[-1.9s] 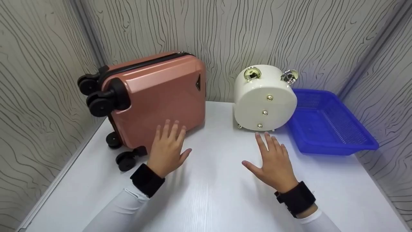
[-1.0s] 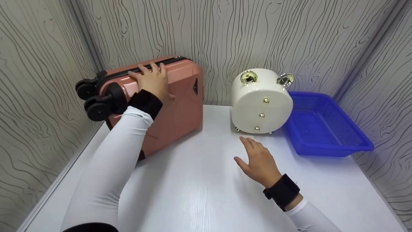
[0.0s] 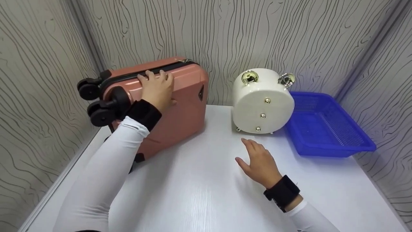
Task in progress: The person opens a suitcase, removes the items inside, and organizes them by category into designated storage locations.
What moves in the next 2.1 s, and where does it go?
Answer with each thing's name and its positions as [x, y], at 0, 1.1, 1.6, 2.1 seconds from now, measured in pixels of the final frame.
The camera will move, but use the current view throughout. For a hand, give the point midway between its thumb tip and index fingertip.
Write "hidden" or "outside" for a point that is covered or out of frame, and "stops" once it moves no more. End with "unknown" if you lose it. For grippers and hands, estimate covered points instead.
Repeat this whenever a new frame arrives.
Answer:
rose-gold wheeled suitcase: [156, 108] [152, 116] [151, 112] [153, 106]
left hand: [179, 95] [174, 110] [166, 109] [158, 103]
right hand: [244, 154] [206, 105] [200, 102] [207, 102]

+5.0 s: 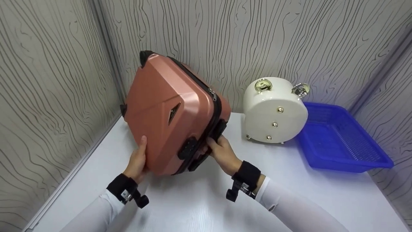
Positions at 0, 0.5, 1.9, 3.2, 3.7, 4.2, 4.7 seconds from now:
rose-gold wheeled suitcase: [175, 115] [179, 123] [187, 133] stops
left hand: [154, 144] [150, 142] [190, 187] [194, 187] stops
right hand: [211, 144] [204, 170] [236, 181] [244, 161] [243, 174] [226, 185] [207, 188]

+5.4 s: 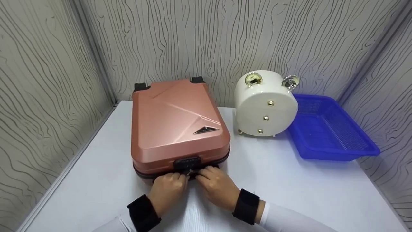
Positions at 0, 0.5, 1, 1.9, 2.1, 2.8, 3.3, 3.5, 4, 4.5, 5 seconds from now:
left hand: [190, 184] [190, 186] [185, 187] [131, 189] [129, 177] [131, 144] [133, 133] [140, 116] [155, 121] [154, 127] [160, 135]
right hand: [203, 184] [198, 183] [195, 183] [196, 183] [197, 184] [196, 183] [194, 188] [197, 181] [206, 158] [211, 154] [224, 141]

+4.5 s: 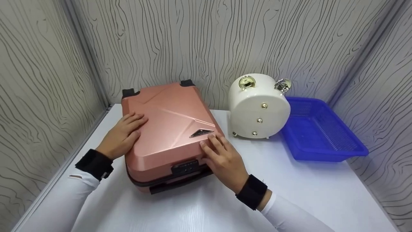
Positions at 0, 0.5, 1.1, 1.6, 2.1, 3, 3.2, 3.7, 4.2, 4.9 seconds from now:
left hand: [149, 130] [155, 138] [165, 144] [141, 134] [142, 137] [164, 154] [166, 157] [159, 154] [157, 155] [155, 155]
right hand: [206, 157] [219, 144] [224, 136] [188, 172] [195, 164] [229, 131] [232, 129] [208, 171] [195, 182] [163, 195]

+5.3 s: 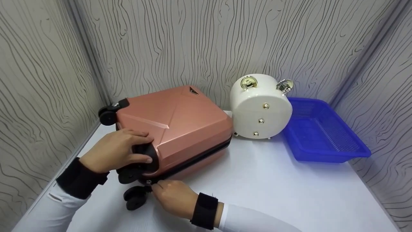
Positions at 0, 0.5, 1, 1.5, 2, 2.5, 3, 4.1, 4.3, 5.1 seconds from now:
left hand: [158, 155] [157, 158] [160, 203] [139, 161] [151, 167] [184, 170] [135, 128] [130, 138] [142, 144] [157, 144]
right hand: [161, 196] [172, 184] [190, 147] [191, 146] [196, 144] [213, 136] [192, 157] [203, 141] [215, 136] [229, 154]

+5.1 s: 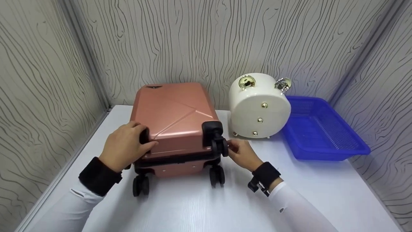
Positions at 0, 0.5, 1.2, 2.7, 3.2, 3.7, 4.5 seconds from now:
left hand: [156, 146] [155, 145] [155, 145] [165, 179] [162, 179] [155, 183] [127, 171]
right hand: [228, 154] [229, 168] [195, 174] [198, 147] [212, 141] [214, 140] [216, 140]

